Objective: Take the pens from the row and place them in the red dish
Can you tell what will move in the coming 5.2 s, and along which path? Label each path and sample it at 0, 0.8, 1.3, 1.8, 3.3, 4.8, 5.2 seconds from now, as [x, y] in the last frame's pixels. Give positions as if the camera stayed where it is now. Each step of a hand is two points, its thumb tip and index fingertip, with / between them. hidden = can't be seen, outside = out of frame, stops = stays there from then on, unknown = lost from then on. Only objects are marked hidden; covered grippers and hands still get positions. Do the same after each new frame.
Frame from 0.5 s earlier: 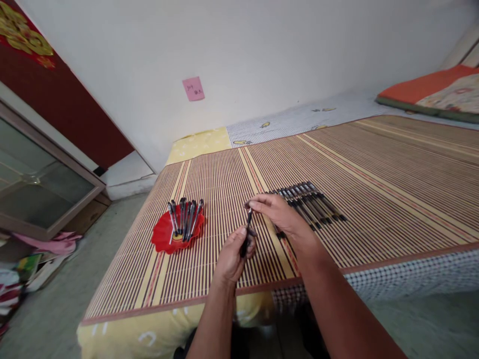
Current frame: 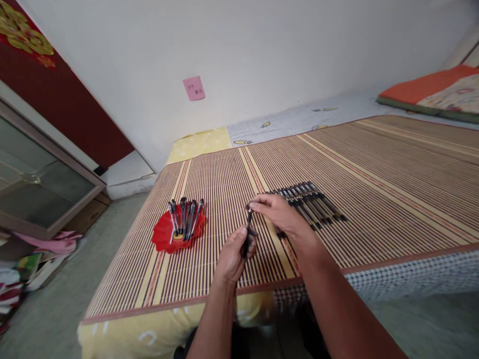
black gel pen: [247, 233] [240, 232] [232, 231] [233, 232] [246, 226] [165, 222] [165, 223]
left hand: [248, 227]/[253, 235] [243, 226]/[241, 230] [233, 224]/[232, 225] [236, 224]/[235, 229] [250, 231]/[251, 236] [168, 220]/[164, 222] [167, 220]/[164, 220]
right hand: [249, 205]/[249, 208] [267, 195]/[258, 191] [264, 210]/[257, 209] [253, 218]/[255, 212] [248, 204]/[246, 201] [246, 206]/[247, 207] [246, 206]/[247, 207]

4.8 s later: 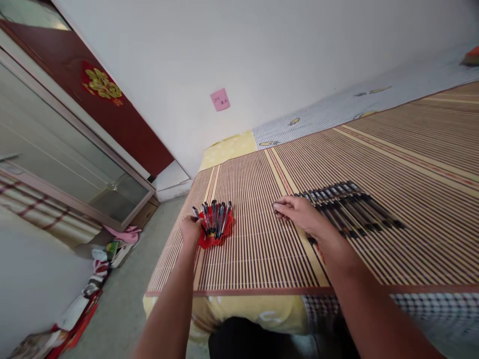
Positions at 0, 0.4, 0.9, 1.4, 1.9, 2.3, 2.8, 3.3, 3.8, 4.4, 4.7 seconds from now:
black gel pen: [302, 219] [302, 219] [302, 219] [302, 219] [304, 218] [300, 227] [298, 228] [298, 228] [293, 228] [284, 232] [262, 233]
left hand: [202, 219]/[199, 221] [202, 219]/[199, 219] [195, 211]/[191, 211] [243, 220]/[242, 223] [247, 223]/[247, 226] [245, 223]/[246, 229] [248, 224]/[249, 230] [249, 224]/[250, 230] [251, 224]/[251, 230] [259, 226]/[259, 230] [262, 226]/[263, 230]
right hand: [272, 208]/[274, 208] [272, 207]/[273, 209] [282, 195]/[282, 197] [322, 176]/[318, 177] [309, 213]/[304, 218] [301, 217]/[299, 222] [304, 217]/[301, 216] [304, 217]/[302, 217] [288, 221]/[294, 223] [285, 231]/[288, 232] [269, 232]/[270, 235]

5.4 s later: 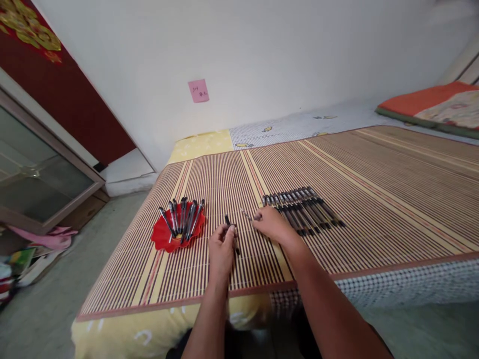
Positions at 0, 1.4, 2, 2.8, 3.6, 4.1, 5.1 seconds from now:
black gel pen: [232, 234] [241, 237] [243, 238] stops
thin pen refill: hidden [248, 216] [261, 202] stops
left hand: [233, 227]/[235, 230] [246, 233]/[243, 240] [247, 233]/[251, 233] [250, 234]/[254, 234] [250, 233]/[255, 232] stops
right hand: [255, 223]/[257, 226] [249, 205]/[250, 205] [272, 185]/[273, 187] stops

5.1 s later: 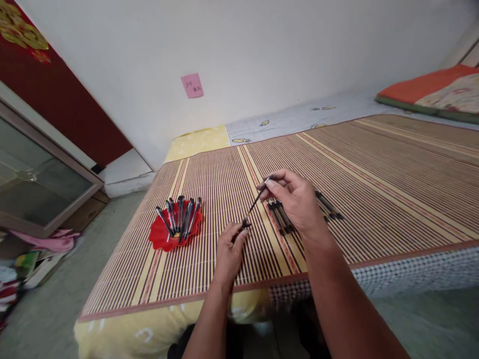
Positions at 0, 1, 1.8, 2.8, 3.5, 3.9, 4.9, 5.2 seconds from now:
left hand: [246, 230]/[252, 226] [238, 225]/[242, 222] [240, 227]/[247, 227] [243, 228]/[248, 229] [244, 227]/[249, 228] [244, 228]/[248, 229] [245, 228]/[252, 226] [245, 228]/[252, 226]
right hand: [266, 180]/[266, 181] [246, 206]/[239, 204] [242, 208]/[235, 206] [242, 208]/[242, 209] stops

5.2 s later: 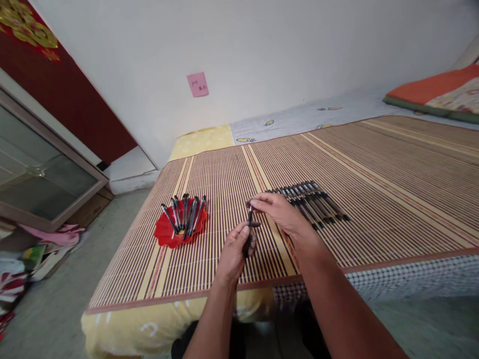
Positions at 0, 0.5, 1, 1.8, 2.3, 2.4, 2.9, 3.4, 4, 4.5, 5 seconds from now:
black gel pen: [249, 232] [248, 231] [228, 230] [232, 230] [237, 229] [239, 229] [243, 225] [240, 227] [241, 227] [239, 225] [168, 223]
left hand: [250, 226]/[257, 225] [251, 227]/[250, 225] [233, 222]/[230, 223] [235, 223]/[234, 223] [241, 226]/[241, 224] [244, 226]/[243, 225] [248, 229]/[248, 229] [245, 227]/[246, 227] [246, 230]/[245, 232] [245, 227]/[243, 227] [168, 223]/[169, 221]
right hand: [249, 203]/[250, 206] [243, 207]/[246, 212] [255, 211]/[257, 202] [257, 209]/[257, 209] [247, 203]/[246, 196] [249, 197]/[250, 193] [249, 197]/[252, 194] [240, 210]/[240, 204] [238, 215]/[240, 210] [240, 218]/[239, 216] [241, 214]/[242, 214]

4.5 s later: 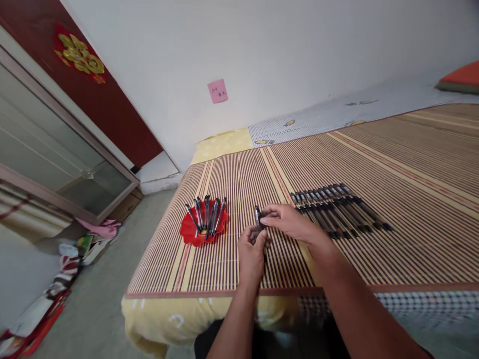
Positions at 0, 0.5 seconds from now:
black gel pen: [260, 227] [193, 222]
left hand: [267, 230]/[265, 230] [193, 222]/[193, 220]

